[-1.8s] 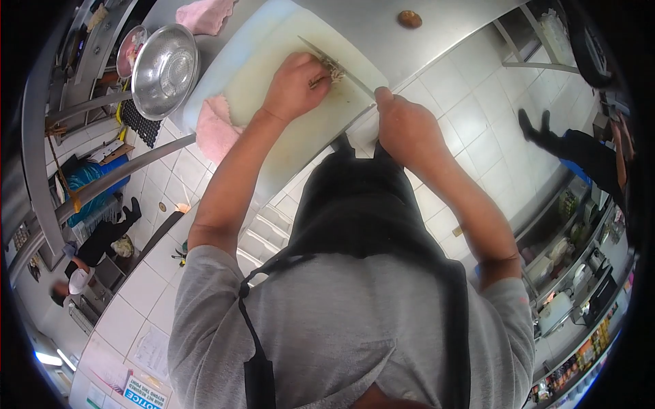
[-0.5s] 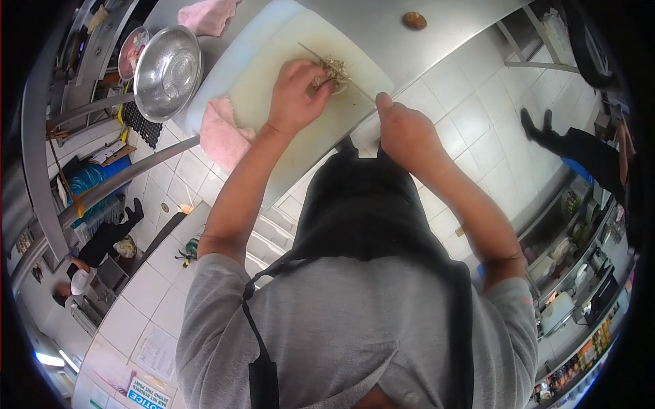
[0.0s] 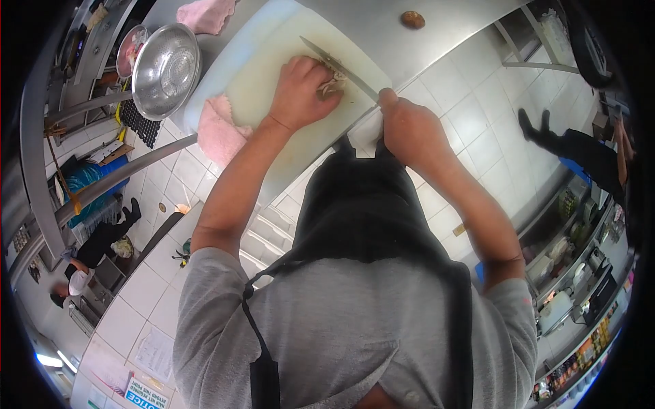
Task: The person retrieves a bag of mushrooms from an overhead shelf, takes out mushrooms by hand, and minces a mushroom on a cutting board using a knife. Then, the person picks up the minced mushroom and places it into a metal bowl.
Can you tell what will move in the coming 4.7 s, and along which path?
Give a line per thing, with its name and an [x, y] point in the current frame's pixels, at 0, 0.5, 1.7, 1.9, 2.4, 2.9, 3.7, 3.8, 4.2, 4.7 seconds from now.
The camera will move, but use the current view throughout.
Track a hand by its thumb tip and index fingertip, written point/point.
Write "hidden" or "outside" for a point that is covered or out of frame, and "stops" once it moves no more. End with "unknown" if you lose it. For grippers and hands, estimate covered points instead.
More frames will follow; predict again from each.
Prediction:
steel cleaver knife: [345, 72] [342, 73] [339, 72] [336, 74] [338, 77] [336, 78] [334, 77] stops
right hand: [396, 118]/[393, 107] [391, 121]/[388, 112] [391, 114]/[388, 106] [390, 115]/[387, 107] [388, 120]/[385, 112] [387, 122]/[385, 113] [385, 118]/[384, 111] [384, 120]/[382, 113] [382, 120]/[380, 113] [379, 119]/[377, 111]

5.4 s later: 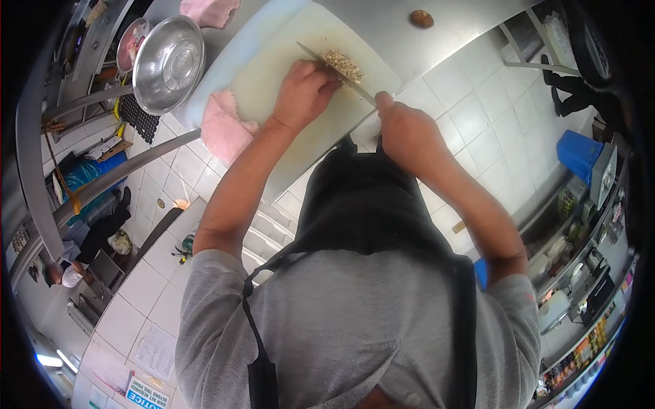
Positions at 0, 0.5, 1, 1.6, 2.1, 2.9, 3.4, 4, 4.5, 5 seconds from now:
steel cleaver knife: [342, 77] [340, 75] [341, 78] [338, 73] [335, 76] [334, 82] [334, 80] [337, 81] [331, 84] [330, 88]
left hand: [335, 82]/[332, 79] [331, 82]/[328, 78] [331, 82]/[328, 80] [326, 82]/[323, 73] [326, 85]/[323, 78] [323, 86]/[320, 82] [323, 86]/[316, 83] [326, 90]/[321, 82] [323, 89]/[320, 88] [319, 92]/[315, 90]
right hand: [390, 120]/[388, 111] [388, 119]/[387, 111] [391, 119]/[388, 111] [387, 113]/[384, 101] [384, 111]/[380, 101] [382, 118]/[378, 108] [385, 120]/[381, 108] [386, 120]/[381, 109] [380, 119]/[377, 111] [380, 122]/[377, 115]

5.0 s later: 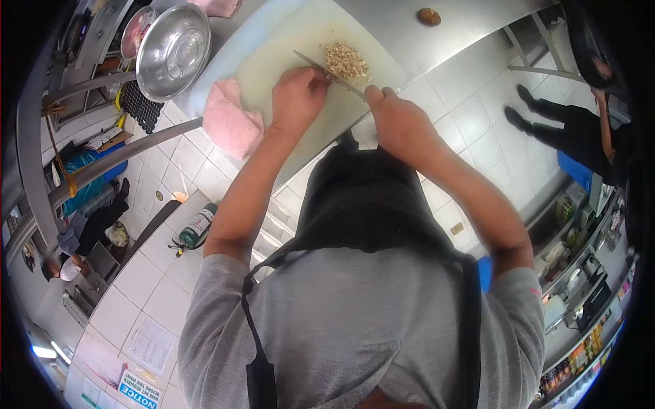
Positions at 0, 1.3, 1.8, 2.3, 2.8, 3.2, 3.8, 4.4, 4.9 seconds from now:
steel cleaver knife: [337, 79] [332, 86] [329, 90] [342, 79] [328, 85] [353, 88] [375, 90] [403, 87] [376, 72]
left hand: [324, 83]/[321, 80] [317, 88]/[314, 85] [313, 91]/[312, 90] [307, 87]/[307, 77] [312, 92]/[309, 87] [293, 92]/[293, 76] [327, 110]/[334, 66] [363, 71]/[316, 39] [357, 60]/[313, 35]
right hand: [385, 114]/[382, 107] [382, 119]/[379, 111] [377, 122]/[375, 114] [391, 114]/[386, 103] [384, 119]/[378, 110] [416, 125]/[408, 110] [424, 105]/[419, 98] [414, 113]/[412, 116] [386, 99]/[387, 104]

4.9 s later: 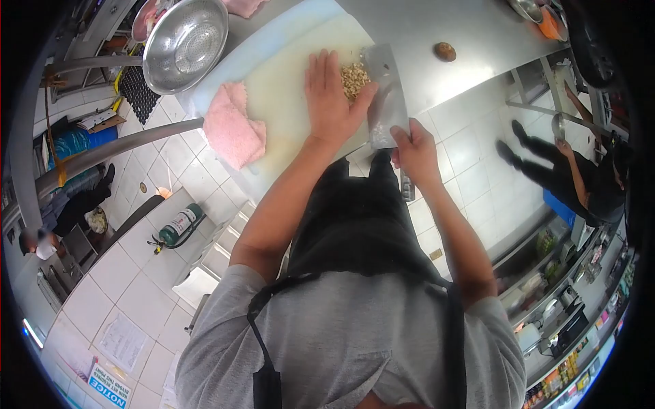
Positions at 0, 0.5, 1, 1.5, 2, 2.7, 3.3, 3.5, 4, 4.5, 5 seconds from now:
steel cleaver knife: [387, 100] [325, 105] [333, 134] [321, 78] [298, 82] stops
minced mushroom: [354, 81] [304, 89] [294, 92] [268, 125] [359, 72] [463, 35] outside outside outside outside outside
small metal bowl: [526, 8] [526, 8] [526, 8] [526, 8] [526, 8] [538, 2] outside outside outside outside outside
left hand: [373, 87]/[334, 54] [311, 74]/[295, 61] [266, 78]/[273, 69] [255, 97]/[256, 90] [363, 32]/[376, 23] [476, 0]/outside outside outside outside outside outside
right hand: [394, 129]/[394, 134] [353, 144]/[357, 139] [380, 181]/[375, 168] [355, 118]/[351, 104] [544, 33]/[548, 34] [553, 15]/[552, 11] [482, 3]/[487, 9] outside outside [455, 59]/[445, 43] [441, 23]/[429, 30]

